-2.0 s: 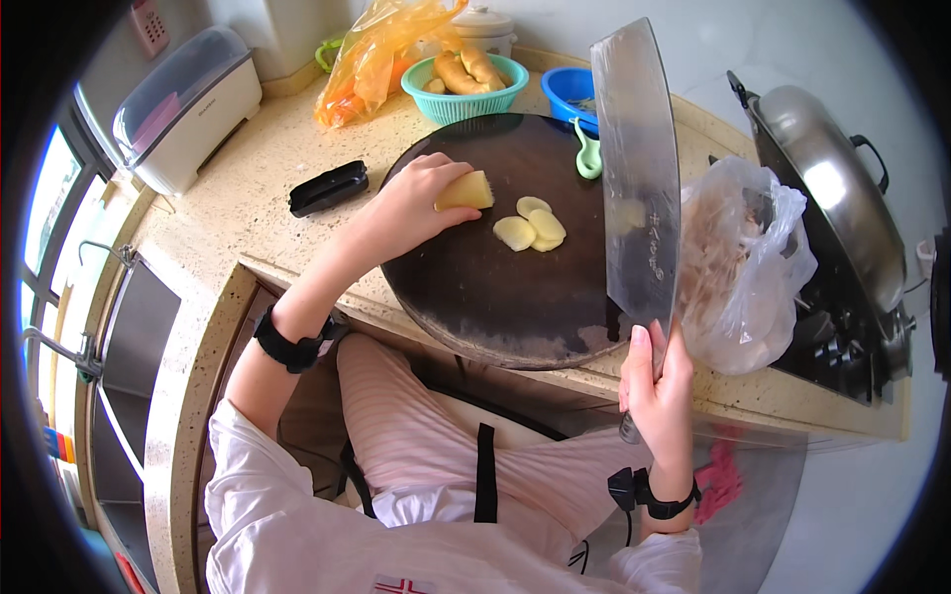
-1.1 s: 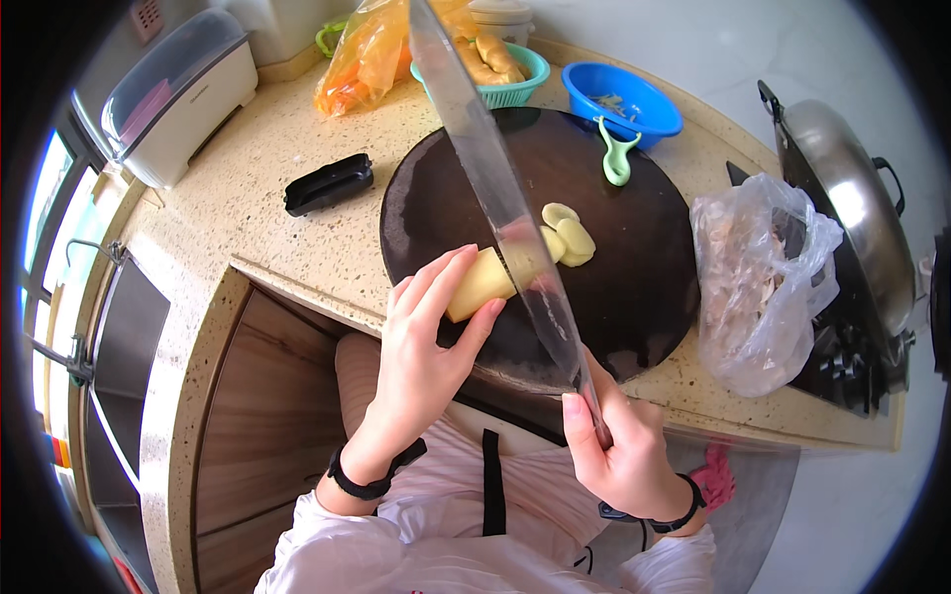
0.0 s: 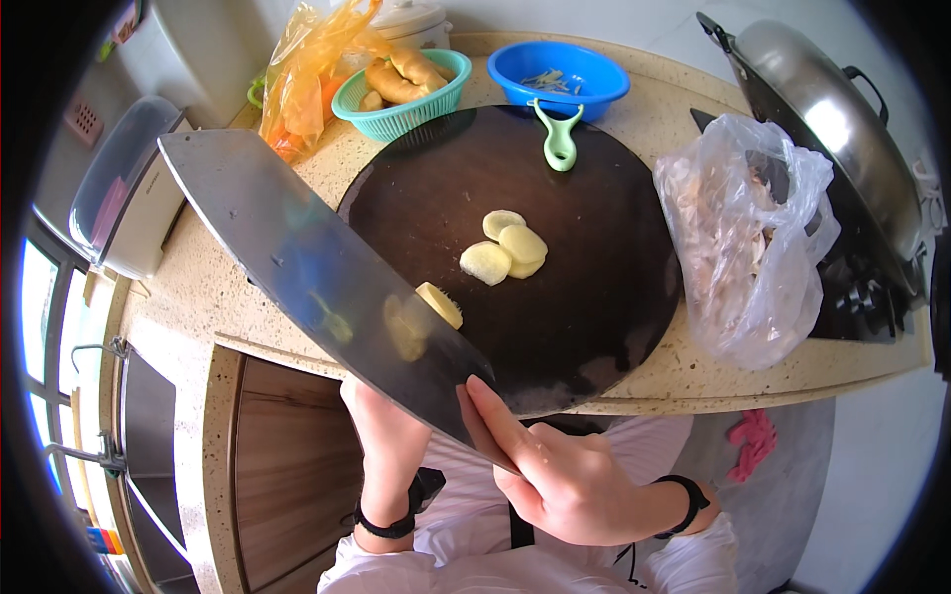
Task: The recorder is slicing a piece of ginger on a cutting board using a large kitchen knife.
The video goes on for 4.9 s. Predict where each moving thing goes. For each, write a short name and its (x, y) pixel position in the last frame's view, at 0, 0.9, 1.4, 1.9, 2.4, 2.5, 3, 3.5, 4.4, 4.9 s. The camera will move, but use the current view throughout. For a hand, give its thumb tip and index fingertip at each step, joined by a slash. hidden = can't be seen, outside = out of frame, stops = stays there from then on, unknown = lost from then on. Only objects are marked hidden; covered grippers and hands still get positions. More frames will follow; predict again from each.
large steel kitchen knife: (336, 287) (386, 272) (377, 259) (377, 266) (401, 276) (413, 268) (421, 265) (404, 253) (493, 291) (425, 238)
peeled ginger chunk: (434, 309) (425, 332) (425, 340) (431, 336) (431, 337) (433, 335) (444, 337) (443, 338) (451, 331) (451, 340)
left hand: (434, 364)/(400, 307) (438, 355)/(408, 312) (440, 365)/(409, 320) (441, 367)/(413, 316) (444, 363)/(418, 312) (451, 358)/(420, 306) (461, 356)/(424, 305) (464, 353)/(422, 302) (467, 350)/(428, 295) (474, 353)/(433, 301)
right hand: (504, 461)/(473, 393) (523, 452)/(495, 364) (522, 443)/(488, 344) (499, 442)/(467, 342) (542, 495)/(519, 401) (554, 483)/(529, 397) (542, 463)/(527, 376) (498, 427)/(476, 343) (588, 518)/(577, 424) (493, 410)/(498, 356)

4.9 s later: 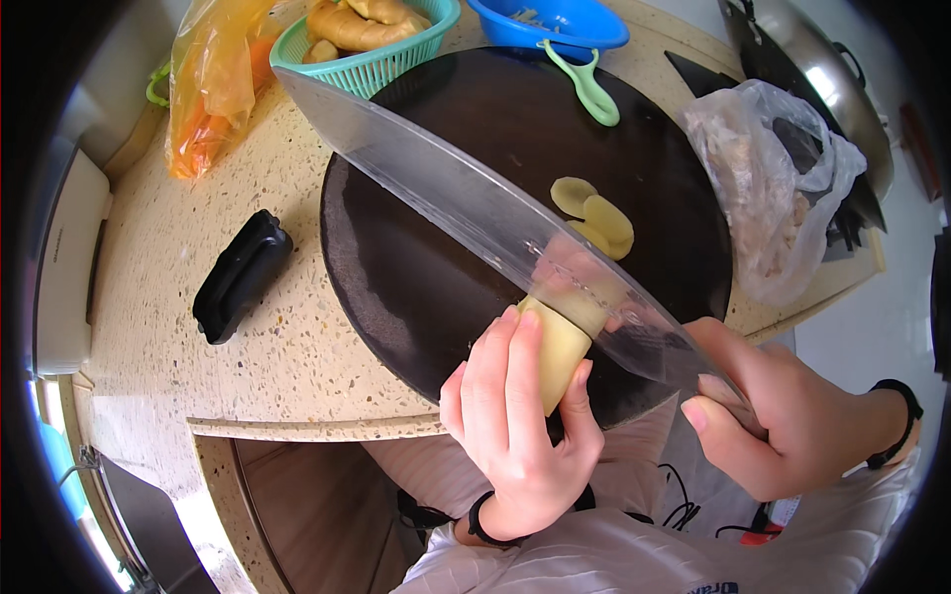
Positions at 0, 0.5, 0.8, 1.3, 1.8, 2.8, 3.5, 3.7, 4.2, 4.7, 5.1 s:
large steel kitchen knife: (505, 230) (547, 232) (593, 272) (553, 271) (526, 264) (604, 132) (617, 239) (592, 230) (645, 284) (624, 277) (592, 271)
peeled ginger chunk: (553, 353) (553, 348) (551, 352) (549, 359) (547, 361) (539, 354) (543, 348) (545, 346) (525, 359) (534, 356) (549, 358)
right hand: (689, 431)/(661, 369) (708, 428)/(666, 349) (744, 459)/(704, 403) (729, 460)/(714, 409) (702, 424)/(658, 362) (730, 265)/(686, 228) (763, 345)/(717, 286) (780, 370)/(744, 320) (765, 407)/(737, 339) (774, 411)/(746, 355) (775, 417)/(741, 381)

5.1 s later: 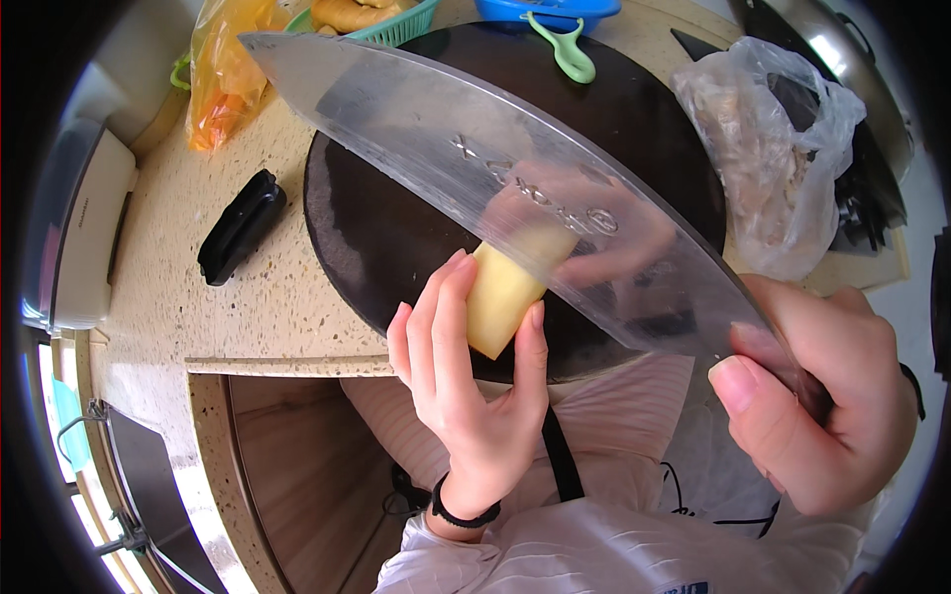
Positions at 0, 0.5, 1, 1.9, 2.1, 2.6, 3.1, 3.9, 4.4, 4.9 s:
large steel kitchen knife: (520, 193) (542, 177) (547, 186) (544, 181) (534, 174) (530, 186) (520, 204) (465, 171) (513, 213) (440, 187)
right hand: (754, 377)/(712, 330) (773, 359)/(730, 313) (761, 360)/(718, 306) (734, 370)/(670, 266) (740, 360)/(681, 260) (752, 355)/(708, 258) (735, 396)/(669, 280) (634, 306)/(574, 238) (695, 382)/(645, 318) (592, 294)/(524, 243)

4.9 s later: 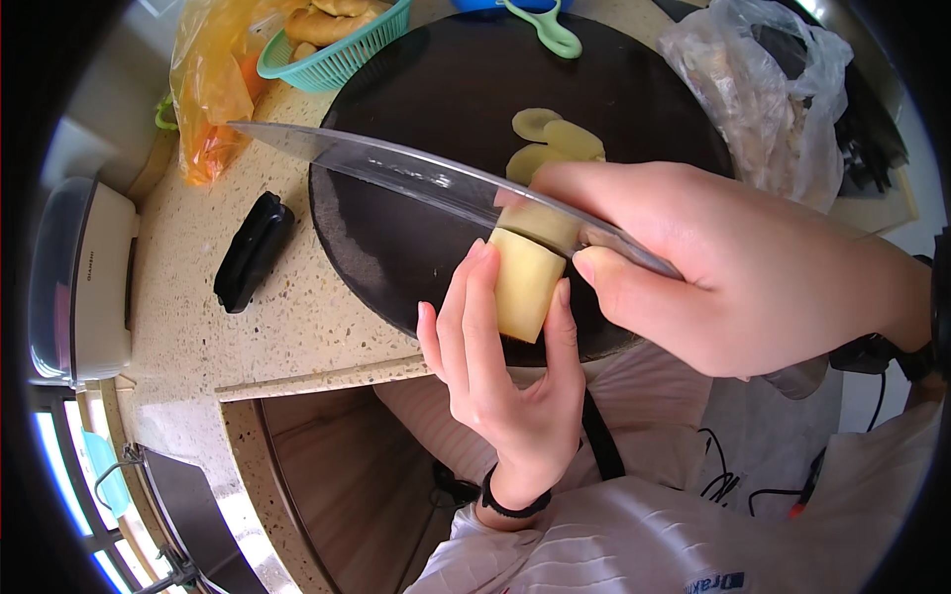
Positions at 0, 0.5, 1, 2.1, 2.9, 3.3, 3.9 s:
large steel kitchen knife: (446, 181) (518, 79) (529, 148) (541, 178) (523, 165) (484, 162) (530, 176)
right hand: (613, 267)/(538, 225) (695, 181)/(654, 182) (748, 277)/(701, 264) (754, 322)/(695, 269) (792, 302)/(735, 203) (726, 284)/(675, 198) (768, 343)/(676, 250)

